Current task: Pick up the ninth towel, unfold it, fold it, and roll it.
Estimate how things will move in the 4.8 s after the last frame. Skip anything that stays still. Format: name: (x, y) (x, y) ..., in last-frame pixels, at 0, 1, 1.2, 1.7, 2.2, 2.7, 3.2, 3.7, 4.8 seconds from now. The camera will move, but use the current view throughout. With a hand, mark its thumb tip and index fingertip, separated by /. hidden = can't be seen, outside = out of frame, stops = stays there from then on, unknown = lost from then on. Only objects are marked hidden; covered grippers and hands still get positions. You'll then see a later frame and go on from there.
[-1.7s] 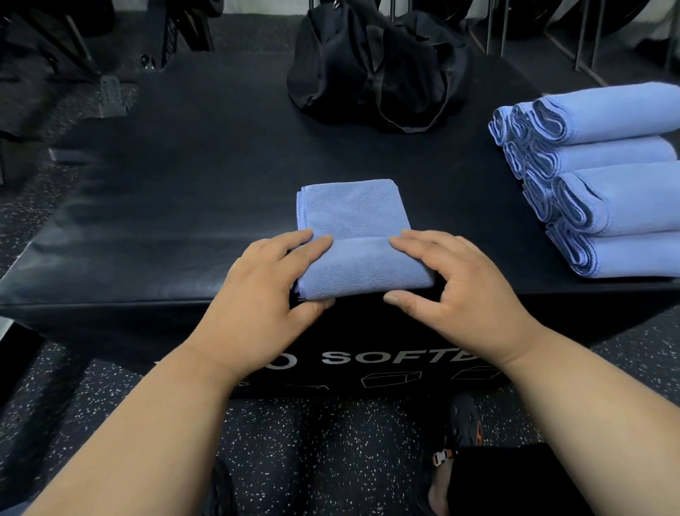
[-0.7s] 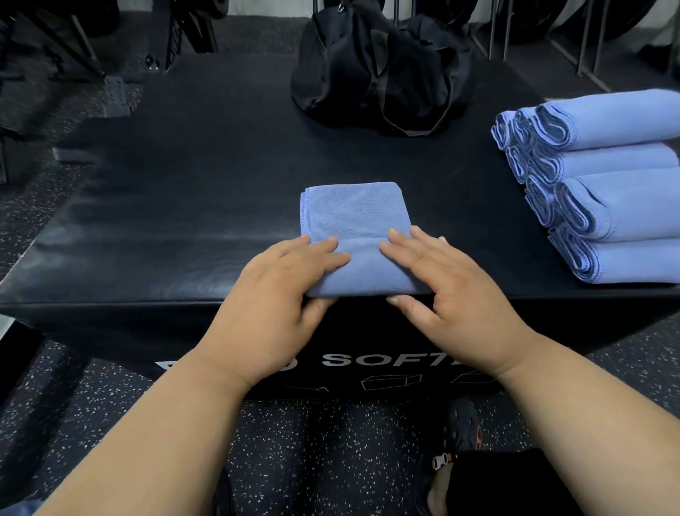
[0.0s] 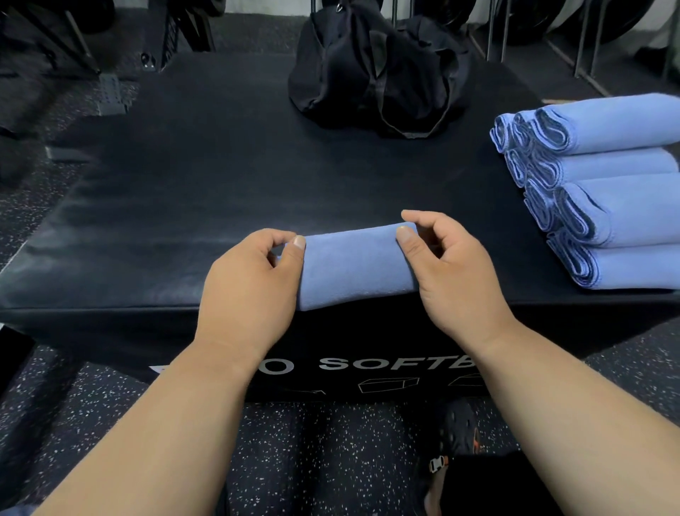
blue microfiber towel: (356, 266) (348, 264) (348, 264) (347, 276) (364, 286) (530, 217) (679, 146) (650, 140) (647, 169)
left hand: (292, 234)/(297, 241) (305, 248)/(310, 228) (296, 242)/(300, 223) (296, 276)/(302, 287) (351, 272)/(347, 273) (510, 181)/(490, 180) (650, 126)/(626, 142) (623, 127)/(595, 147) (586, 136)/(574, 170)
right hand: (404, 229)/(403, 214) (385, 263)/(378, 225) (390, 271)/(385, 233) (402, 273)/(387, 250) (425, 286)/(408, 267) (596, 245)/(551, 267) (620, 276)/(588, 288) (649, 268)/(622, 297) unknown

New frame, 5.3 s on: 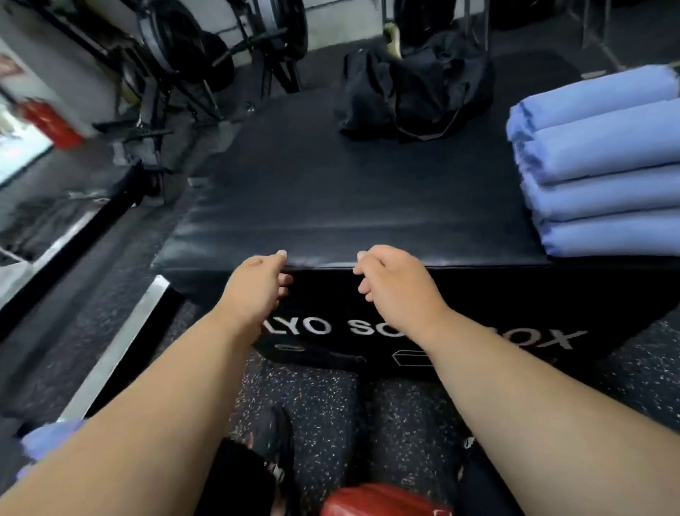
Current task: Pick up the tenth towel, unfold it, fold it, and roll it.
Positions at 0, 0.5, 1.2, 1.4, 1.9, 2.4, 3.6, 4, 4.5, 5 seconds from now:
blue microfiber towel: (48, 440) (48, 440) (63, 449) (63, 447) (52, 458) outside outside outside outside outside
left hand: (282, 252)/(288, 266) (74, 453)/(68, 463) (47, 466)/(45, 458) (51, 467)/(58, 456) (20, 478)/(13, 481) outside (84, 365)/(63, 324) (98, 421)/(78, 389) (146, 464)/(147, 483) (67, 466)/(92, 451)
right hand: (362, 253)/(361, 280) (164, 379)/(159, 387) (74, 405)/(77, 414) (76, 403)/(81, 412) (64, 406)/(67, 415) (45, 403)/(52, 388) (255, 416)/(296, 449) outside outside/(221, 507) (152, 470)/(175, 493)

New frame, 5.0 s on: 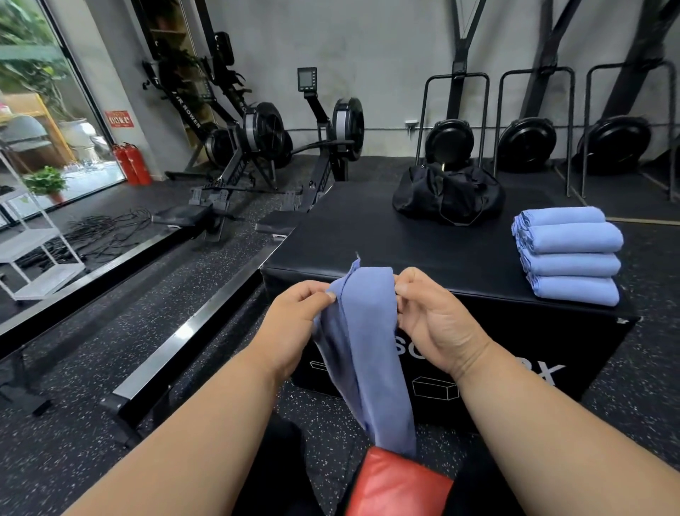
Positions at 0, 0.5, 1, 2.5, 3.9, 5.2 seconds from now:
blue microfiber towel: (367, 351) (358, 356) (375, 348) (390, 232) (385, 264) (385, 262)
left hand: (334, 297)/(340, 296) (324, 309)/(338, 296) (325, 287)/(329, 267) (356, 157)/(351, 142) (354, 255)/(346, 259) (331, 232)/(334, 241)
right hand: (390, 289)/(404, 293) (390, 315)/(380, 291) (412, 310)/(401, 268) (416, 145)/(411, 139) (418, 256)/(425, 261) (440, 242)/(445, 239)

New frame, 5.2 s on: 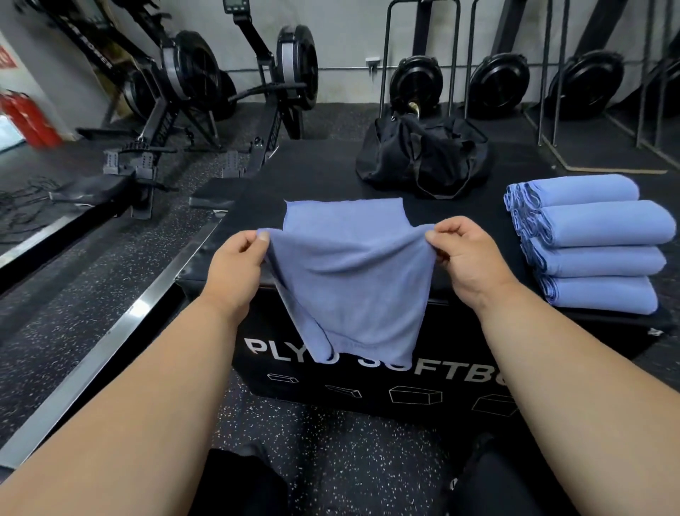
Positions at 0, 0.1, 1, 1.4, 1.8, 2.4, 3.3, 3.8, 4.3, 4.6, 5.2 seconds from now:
blue microfiber towel: (348, 275) (353, 279) (354, 302) (359, 199) (359, 235) (357, 234) (358, 234) (360, 235) (355, 234) (341, 257) (404, 408)
left hand: (266, 233)/(272, 247) (253, 227)/(262, 238) (216, 192)/(227, 181) (292, 146)/(282, 141) (315, 271)/(308, 262) (299, 270)/(305, 268) (299, 286)/(305, 278) (302, 279)/(306, 276) (275, 237)/(280, 225) (223, 211)/(228, 201) (172, 265)/(225, 259)
right hand: (427, 239)/(435, 237) (443, 226)/(451, 220) (536, 176)/(555, 173) (428, 117)/(432, 108) (421, 269)/(425, 258) (422, 280)/(422, 275) (436, 278)/(434, 271) (434, 273)/(433, 271) (446, 243)/(447, 246) (464, 245)/(458, 237) (648, 224)/(592, 241)

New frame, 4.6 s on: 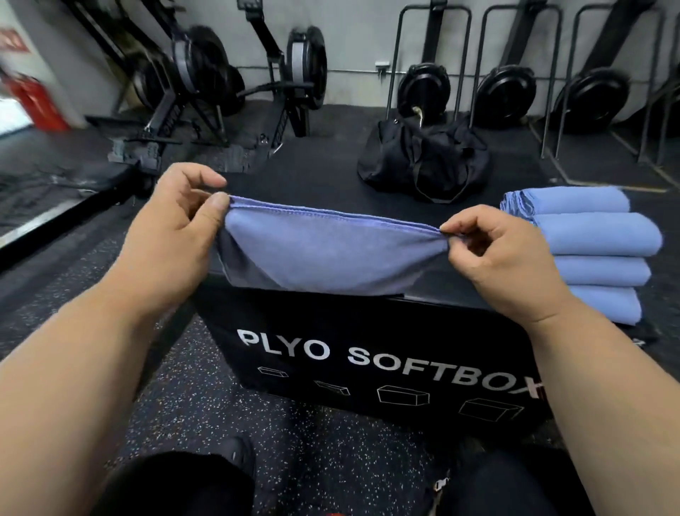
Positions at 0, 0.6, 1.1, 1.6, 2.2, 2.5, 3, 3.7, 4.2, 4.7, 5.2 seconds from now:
blue microfiber towel: (331, 247) (378, 387) (461, 319) (484, 285) (487, 361) (456, 408) (425, 424) (435, 434) (436, 425) (455, 388) (403, 387)
left hand: (220, 196)/(224, 186) (165, 236)/(215, 234) (309, 174)/(310, 187) (363, 130)/(366, 164) (398, 164)/(409, 184) (400, 259)/(443, 215) (432, 321)/(408, 243) (452, 340)/(431, 274) (435, 347)/(436, 304) (359, 356)/(362, 368) (378, 301)/(346, 294)
right hand: (453, 243)/(446, 235) (616, 224)/(563, 237) outside/(667, 240) outside/(658, 216) outside/(656, 210) (533, 285)/(532, 238) (469, 312)/(484, 276) (463, 329)/(474, 282) (466, 326)/(472, 324) (502, 298)/(509, 301) (501, 297)/(503, 310)

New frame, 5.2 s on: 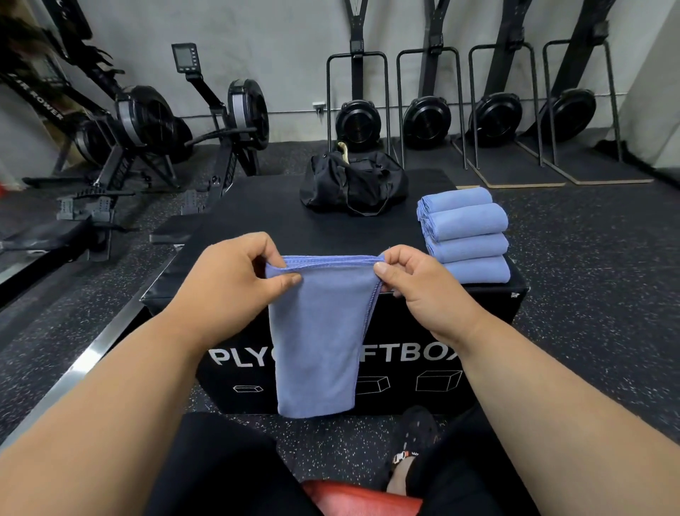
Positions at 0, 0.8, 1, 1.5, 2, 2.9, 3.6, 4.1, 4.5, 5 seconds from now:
blue microfiber towel: (321, 330) (329, 337) (342, 332) (334, 318) (300, 251) (316, 289) (311, 265) (311, 269) (311, 269) (311, 263)
left hand: (297, 277)/(274, 275) (298, 282)/(286, 289) (315, 284)/(315, 268) (327, 232)/(322, 245) (280, 147)/(274, 165) (228, 252)/(238, 261) (251, 265)/(231, 251) (303, 279)/(293, 261) (289, 274)/(276, 260) (265, 270)/(269, 263)
right hand: (377, 264)/(377, 272) (368, 262)/(360, 266) (351, 264)/(346, 270) (359, 281)/(355, 278) (346, 331)/(346, 317) (398, 276)/(403, 263) (336, 212)/(338, 188) (322, 266)/(324, 247) (339, 249)/(347, 232) (353, 224)/(342, 215)

